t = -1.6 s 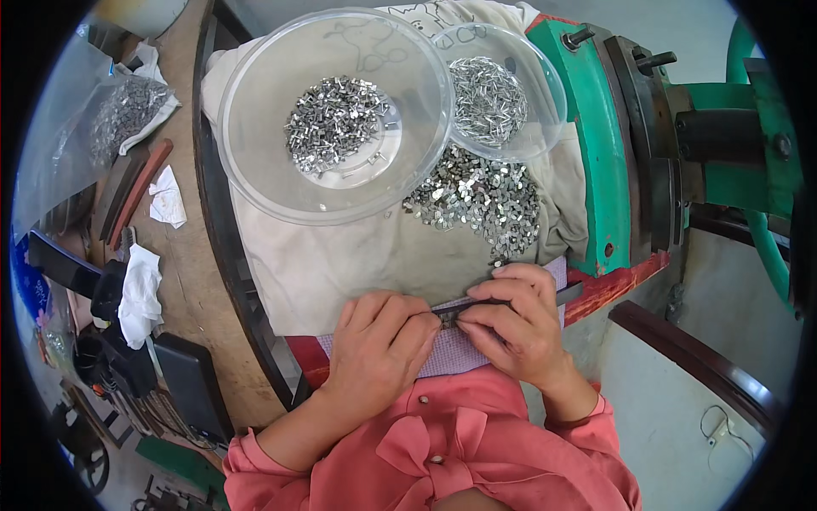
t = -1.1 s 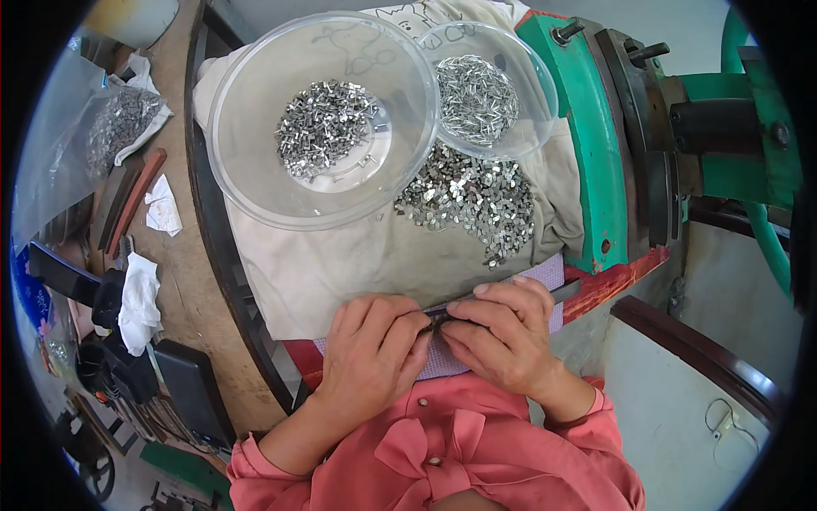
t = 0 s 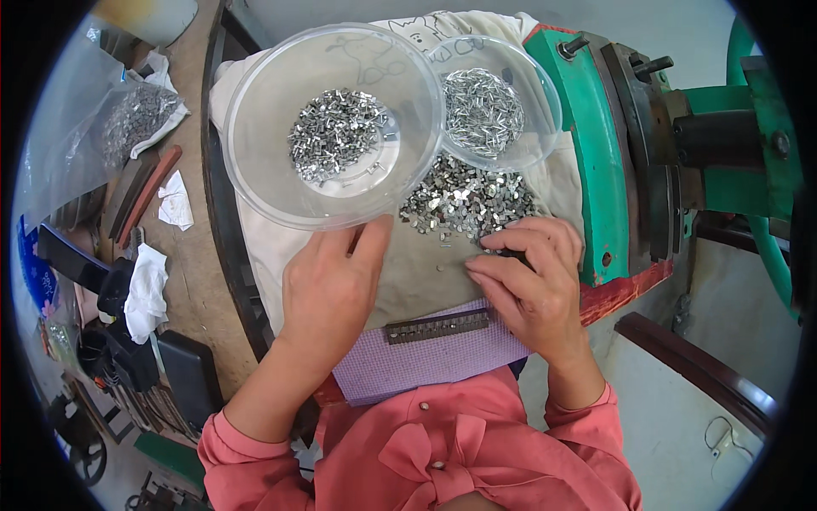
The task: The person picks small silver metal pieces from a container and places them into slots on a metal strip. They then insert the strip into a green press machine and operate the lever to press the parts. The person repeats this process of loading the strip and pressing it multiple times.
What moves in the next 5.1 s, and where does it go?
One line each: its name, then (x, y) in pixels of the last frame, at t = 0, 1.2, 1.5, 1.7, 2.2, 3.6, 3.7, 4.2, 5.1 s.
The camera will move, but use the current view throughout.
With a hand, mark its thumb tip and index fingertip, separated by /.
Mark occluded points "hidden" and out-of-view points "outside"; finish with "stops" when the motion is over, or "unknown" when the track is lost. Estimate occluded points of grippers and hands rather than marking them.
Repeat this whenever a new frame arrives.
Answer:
left hand: (370, 245)/(382, 223) (385, 285)/(378, 284) (410, 344)/(409, 338) (417, 341)/(418, 334) (420, 340)/(422, 331) (405, 347)/(400, 325) (394, 347)/(388, 328) (388, 342)/(389, 333) (421, 341)/(423, 328)
right hand: (479, 281)/(477, 269) (465, 253)/(473, 242) (460, 249)/(469, 240) (460, 252)/(469, 241) (448, 266)/(452, 256) (462, 246)/(463, 232) (461, 243)/(464, 228) (462, 266)/(465, 256) (483, 332)/(493, 323)

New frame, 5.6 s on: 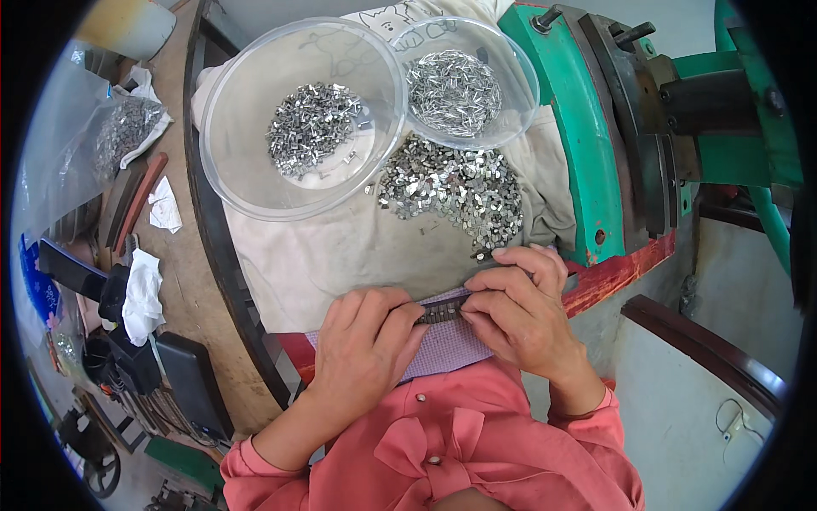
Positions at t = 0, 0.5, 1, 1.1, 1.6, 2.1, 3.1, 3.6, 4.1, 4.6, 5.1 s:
dark slotted metal strip: (433, 313) (412, 317) (443, 311) (444, 310) (429, 315) (435, 311) (440, 307) (434, 308) (433, 307) (417, 316) (412, 313)
left hand: (416, 332)/(414, 310) (403, 336)/(400, 315) (432, 328)/(431, 312) (432, 326)/(432, 312) (424, 331)/(417, 315) (420, 325)/(418, 315) (425, 324)/(420, 311) (420, 322)/(416, 310) (417, 315)/(420, 309) (410, 327)/(404, 311) (392, 329)/(394, 320)
right hand: (469, 314)/(474, 305) (442, 253)/(438, 240) (431, 241)/(433, 228) (431, 239)/(434, 225) (459, 309)/(463, 297) (455, 318)/(458, 310) (466, 311)/(470, 303) (463, 310)/(463, 307) (459, 318)/(453, 307) (453, 318)/(450, 311) (476, 301)/(475, 296)

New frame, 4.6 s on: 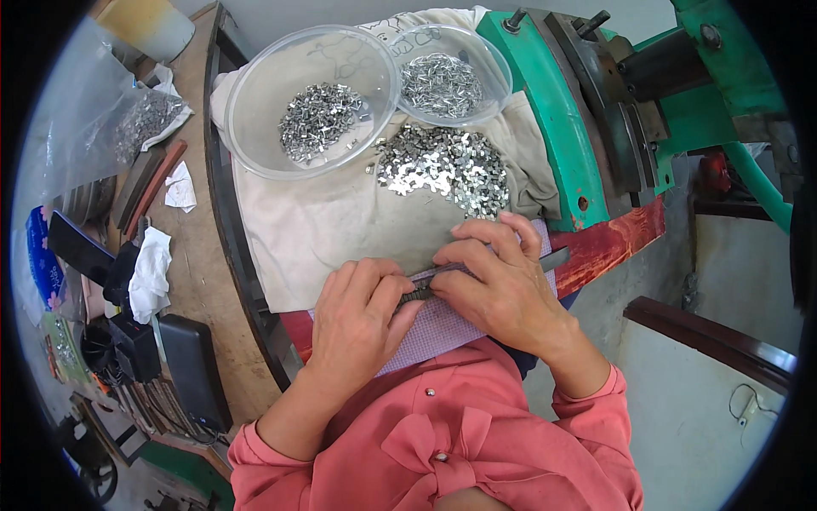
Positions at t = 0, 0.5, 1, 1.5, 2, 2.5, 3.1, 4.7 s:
dark slotted metal strip: (416, 293) (412, 291) (415, 291) (420, 294) (419, 296) (404, 298) (398, 300) (406, 302)
left hand: (410, 307)/(404, 287) (392, 309)/(394, 297) (389, 307)/(389, 296) (393, 312)/(392, 301) (391, 323)/(383, 297) (367, 331)/(362, 310) (368, 328)/(364, 306) (360, 329)/(355, 302)
right hand: (451, 292)/(448, 286) (472, 276)/(471, 268) (452, 272)/(449, 266) (457, 281)/(463, 269) (454, 301)/(455, 289) (437, 308)/(431, 297) (433, 313)/(422, 301) (456, 307)/(457, 286)

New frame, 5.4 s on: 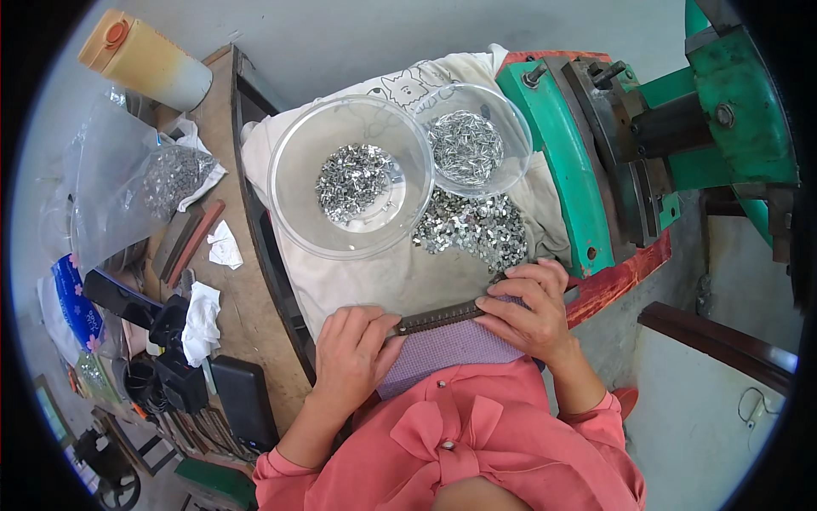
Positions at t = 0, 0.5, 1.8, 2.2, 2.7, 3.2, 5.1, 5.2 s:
bunch of small silver pins: hidden hidden hidden (427, 156) (435, 159) (450, 132) (473, 115) (473, 114)
left hand: (395, 342)/(393, 321) (394, 334)/(392, 314) (390, 331)/(386, 311) (389, 329)/(386, 311) (393, 328)/(392, 307) (398, 335)/(400, 312) (466, 125)/(465, 115) (464, 126)/(463, 113)
right hand: (481, 320)/(481, 304) (478, 313)/(484, 297) (446, 158)/(442, 146) (443, 157)/(439, 150) (445, 153)/(445, 147) (452, 133)/(454, 131) (480, 104)/(470, 111) (481, 104)/(471, 111)

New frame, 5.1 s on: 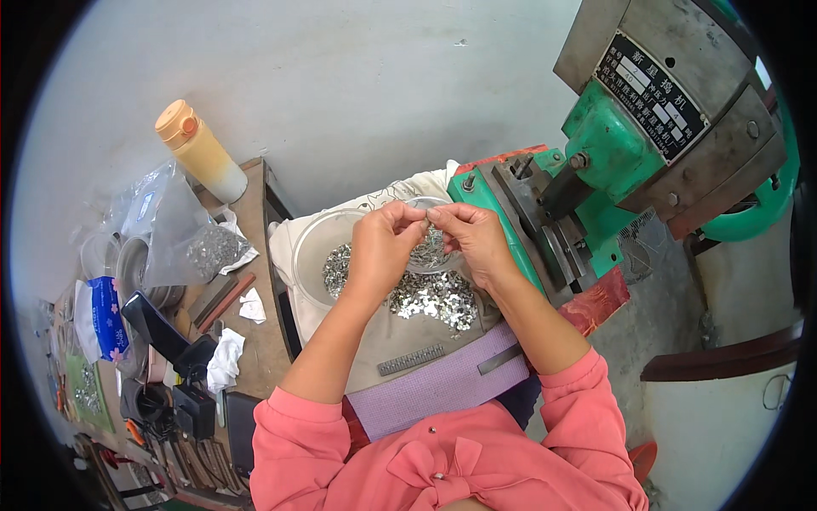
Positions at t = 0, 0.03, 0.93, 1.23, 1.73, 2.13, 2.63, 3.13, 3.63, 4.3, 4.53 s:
dark slotted metal strip: (411, 360) (411, 360) (410, 363) (414, 370) (406, 376) (403, 379) stops
left hand: (422, 224)/(422, 217) (421, 225)/(421, 217) (394, 380)/(390, 359) (394, 390)/(389, 371) (379, 398)/(372, 385) stops
right hand: (430, 209)/(426, 214) (430, 209)/(426, 214) (413, 343)/(416, 337) (414, 347)/(418, 343) (413, 352)/(415, 347) (397, 370)/(400, 364) (390, 378)/(393, 371) (392, 380)/(392, 371) (395, 380)/(395, 369) (400, 379)/(402, 368) (398, 379)/(402, 369)

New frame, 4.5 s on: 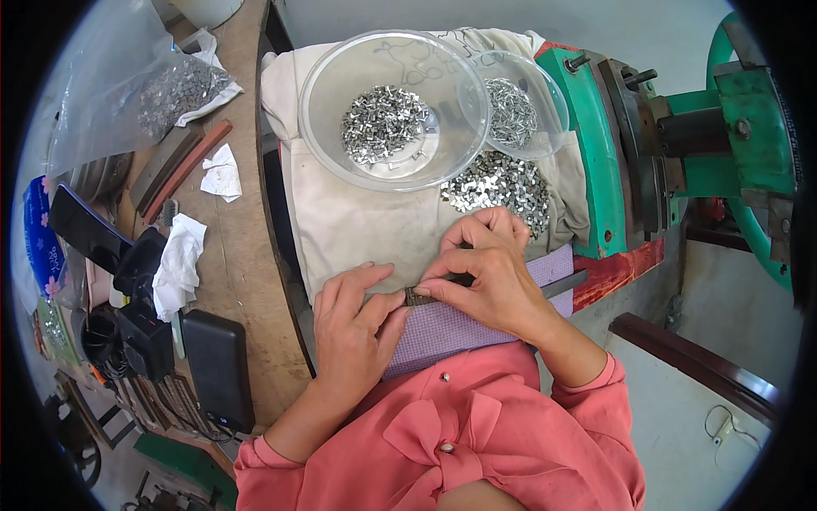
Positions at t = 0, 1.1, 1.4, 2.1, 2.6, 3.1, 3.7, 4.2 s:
dark slotted metal strip: (424, 295) (431, 294) (432, 294) (433, 292) (440, 291) (441, 291) (444, 290) hidden
right hand: (426, 294)/(434, 280) (442, 293)/(449, 279) (444, 291)/(450, 279) (448, 290)/(454, 278) (461, 292)/(465, 277) (461, 287)/(467, 275) (475, 285)/(476, 275) (474, 286)/(478, 275)

